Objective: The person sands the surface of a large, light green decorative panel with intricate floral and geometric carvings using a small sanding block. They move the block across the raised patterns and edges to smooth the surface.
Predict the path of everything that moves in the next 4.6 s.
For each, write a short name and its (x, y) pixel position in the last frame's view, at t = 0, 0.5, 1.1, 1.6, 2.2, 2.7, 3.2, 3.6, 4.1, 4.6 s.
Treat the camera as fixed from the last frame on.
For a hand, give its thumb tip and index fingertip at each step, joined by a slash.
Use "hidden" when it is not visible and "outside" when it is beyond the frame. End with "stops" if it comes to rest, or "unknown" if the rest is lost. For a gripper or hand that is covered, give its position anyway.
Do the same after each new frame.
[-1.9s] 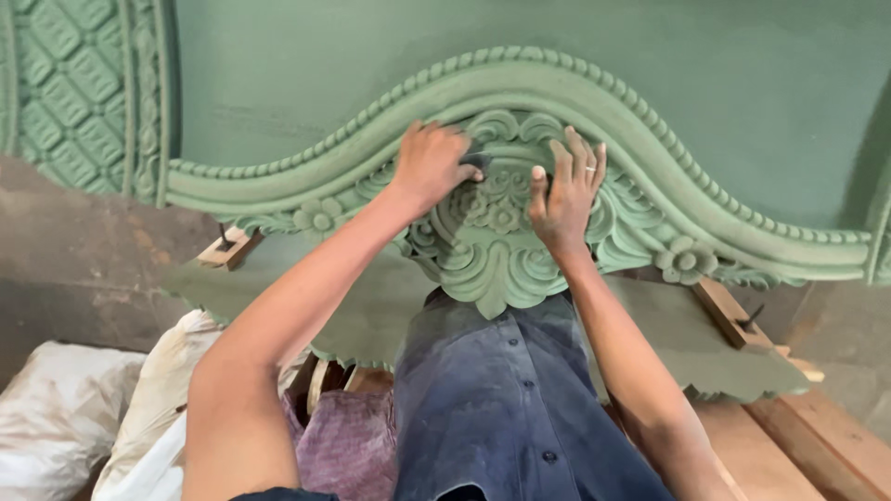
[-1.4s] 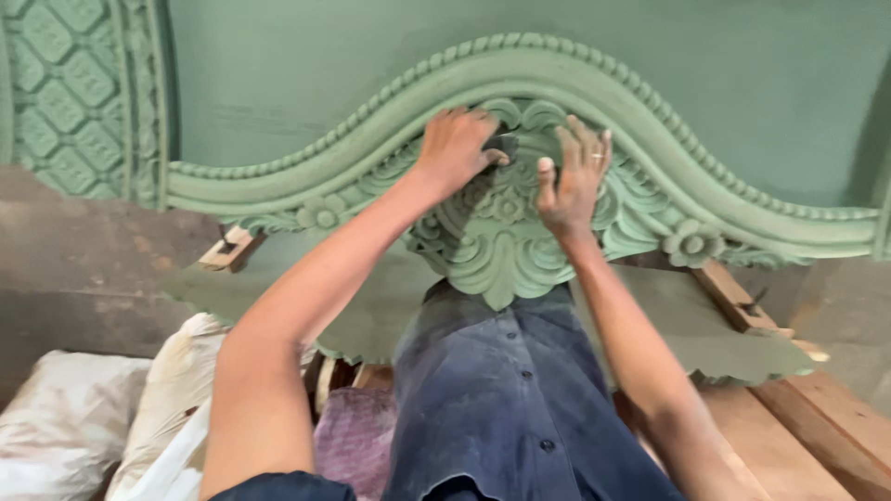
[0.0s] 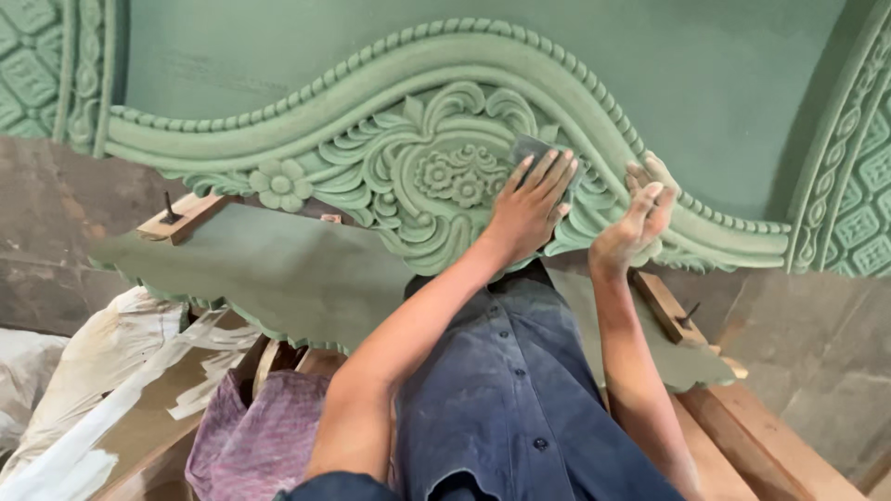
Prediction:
small dark gray sandpaper piece: (540, 161) (461, 205) (459, 223) (524, 216) (509, 212) (497, 209) (510, 216) (487, 210) (509, 232) (485, 226)
left hand: (552, 202)/(558, 153) (496, 245)/(490, 202) (495, 243)/(473, 209) (557, 246)/(546, 210) (515, 251)/(485, 225) (468, 261)/(442, 242) (467, 264)/(445, 244) (471, 269)/(446, 252) (477, 286)/(453, 265) (474, 289)/(450, 272)
right hand: (659, 186)/(648, 160) (656, 202)/(640, 185) (652, 225)/(643, 208) (567, 211)/(567, 189) (553, 210)/(527, 186) (509, 230)/(486, 210) (491, 240)/(475, 218) (480, 231)/(469, 212) (503, 258)/(479, 236) (500, 250)/(476, 225)

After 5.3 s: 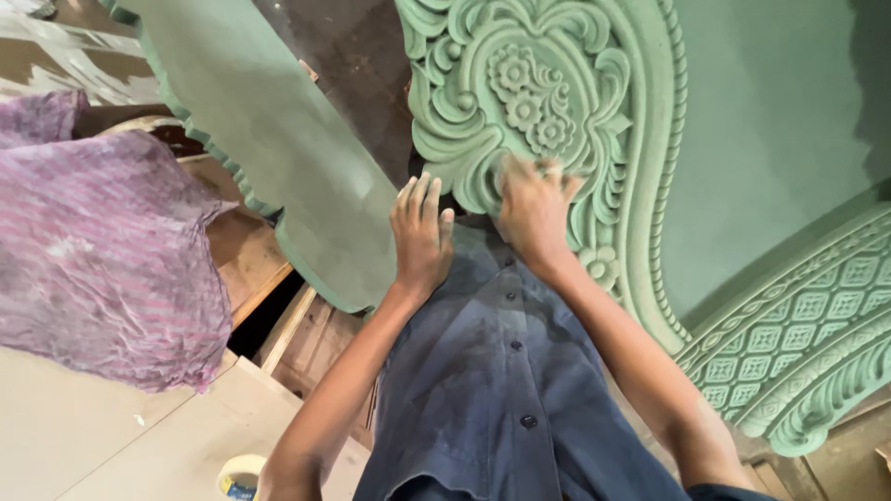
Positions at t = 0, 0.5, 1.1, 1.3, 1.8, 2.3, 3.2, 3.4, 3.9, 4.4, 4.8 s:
small dark gray sandpaper piece: (510, 170) (510, 177) (533, 179) (541, 180) (533, 193) (506, 181) (515, 240) (518, 222) (531, 183) (560, 139) (547, 128)
left hand: (450, 208)/(436, 178) (464, 210)/(452, 178) (459, 222)/(448, 195) (463, 220)/(455, 194) (460, 226)/(453, 201) (444, 221)/(433, 196) (473, 226)/(476, 197) (475, 225)/(478, 194) (488, 218)/(486, 185) (472, 206)/(468, 171) (482, 182)/(475, 147)
right hand: (501, 189)/(497, 169) (500, 194)/(496, 172) (493, 206)/(495, 200) (540, 192)/(539, 173) (545, 204)/(531, 185) (501, 199)/(488, 172) (530, 271)/(511, 238) (508, 248)/(501, 221) (535, 197)/(521, 166) (505, 151)/(538, 106) (492, 135)/(518, 92)

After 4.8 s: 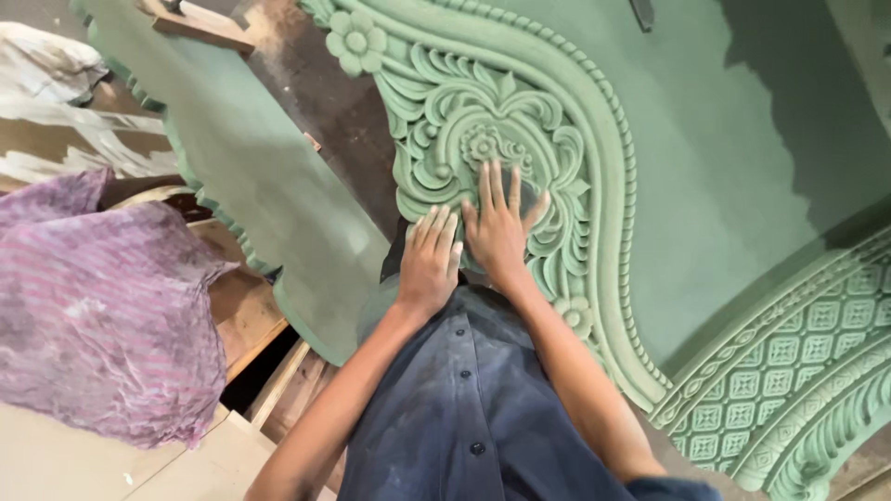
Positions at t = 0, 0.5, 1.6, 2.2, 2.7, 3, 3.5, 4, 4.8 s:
small dark gray sandpaper piece: (512, 192) (497, 166) (521, 127) (532, 152) (556, 184) (539, 141) (526, 148) (529, 145) (497, 128)
left hand: (455, 240)/(449, 210) (449, 177)/(438, 142) (462, 188)/(462, 151) stops
right hand: (465, 199)/(486, 162) (460, 188)/(464, 150) (480, 149)/(493, 111) (486, 155)/(526, 120) (496, 171)/(543, 143) (490, 157)/(522, 122) (521, 161)/(525, 127) (529, 153)/(528, 124) (496, 147)/(492, 111)

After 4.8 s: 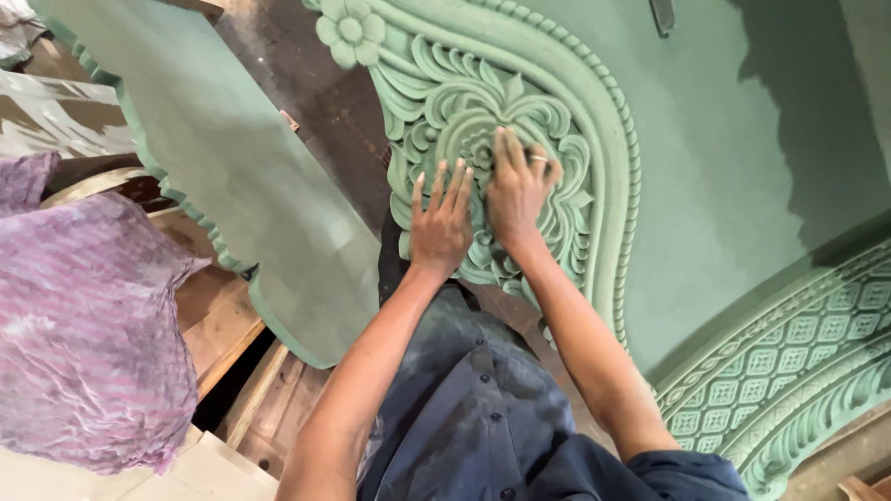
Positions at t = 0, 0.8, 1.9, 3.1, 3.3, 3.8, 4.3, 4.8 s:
small dark gray sandpaper piece: (507, 150) (539, 199) (516, 191) (523, 208) (539, 188) (550, 221) (544, 231) (545, 207)
left hand: (462, 209)/(469, 170) (454, 208)/(457, 168) (453, 204)/(459, 165) (461, 208)/(465, 170) (459, 210)/(464, 170) (477, 208)/(470, 169) (484, 222)/(497, 188) (486, 216)/(495, 183)
right hand: (503, 170)/(503, 133) (536, 196)/(541, 190) (501, 184)/(515, 183) (506, 209)/(524, 204) (539, 198)/(542, 179) (495, 231)/(511, 193) (501, 245)/(513, 208) (512, 235)/(528, 203)

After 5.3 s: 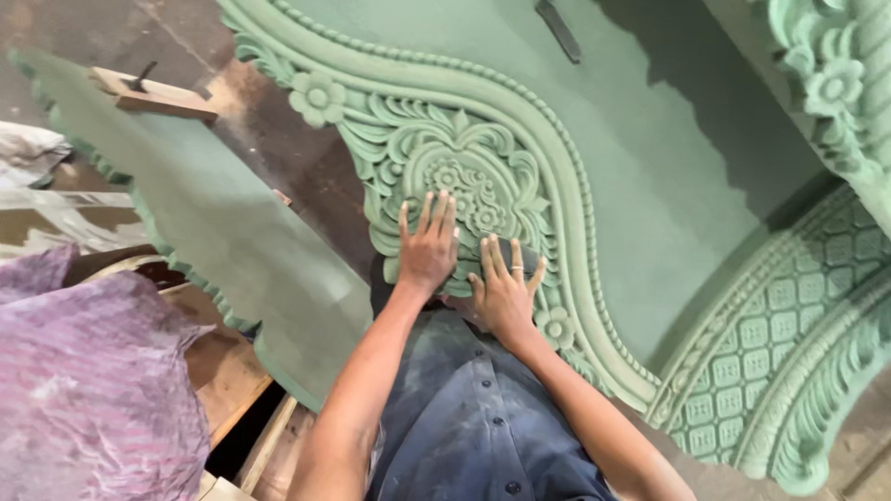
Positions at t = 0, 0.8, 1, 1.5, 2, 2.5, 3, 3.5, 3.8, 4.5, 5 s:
small dark gray sandpaper piece: (515, 259) (523, 230) (509, 232) (509, 232) (512, 219) (490, 232) (492, 241) (485, 235) (484, 221) (492, 214) (479, 211)
right hand: (469, 267)/(482, 231) (517, 246)/(502, 226) (510, 237)/(497, 226) (506, 242)/(502, 235) (518, 234)/(505, 219) (486, 243)/(478, 234) (500, 253)/(484, 229) (494, 250)/(481, 231) (495, 238)/(481, 219) (497, 216)/(487, 204) (480, 218)/(471, 205)

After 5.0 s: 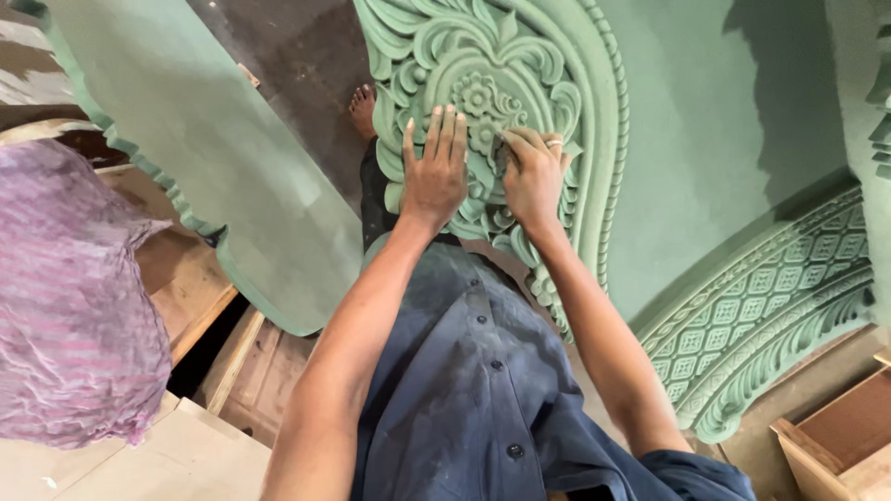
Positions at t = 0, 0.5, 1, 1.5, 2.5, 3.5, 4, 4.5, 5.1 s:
small dark gray sandpaper piece: (508, 147) (496, 147) (494, 140) (511, 129) (482, 190) (473, 130) (490, 105) (462, 92) (441, 138)
left hand: (462, 152)/(461, 115) (460, 154)/(456, 115) (446, 153)/(447, 110) (442, 155)/(444, 110) (490, 151)/(466, 149) (486, 127)/(478, 117) (507, 95)/(493, 73) (477, 82)/(457, 71) (460, 94)/(447, 90)
right hand: (508, 157)/(500, 138) (513, 159)/(496, 129) (499, 153)/(482, 136) (515, 140)/(496, 120) (496, 163)/(502, 145) (522, 149)/(539, 137) stops

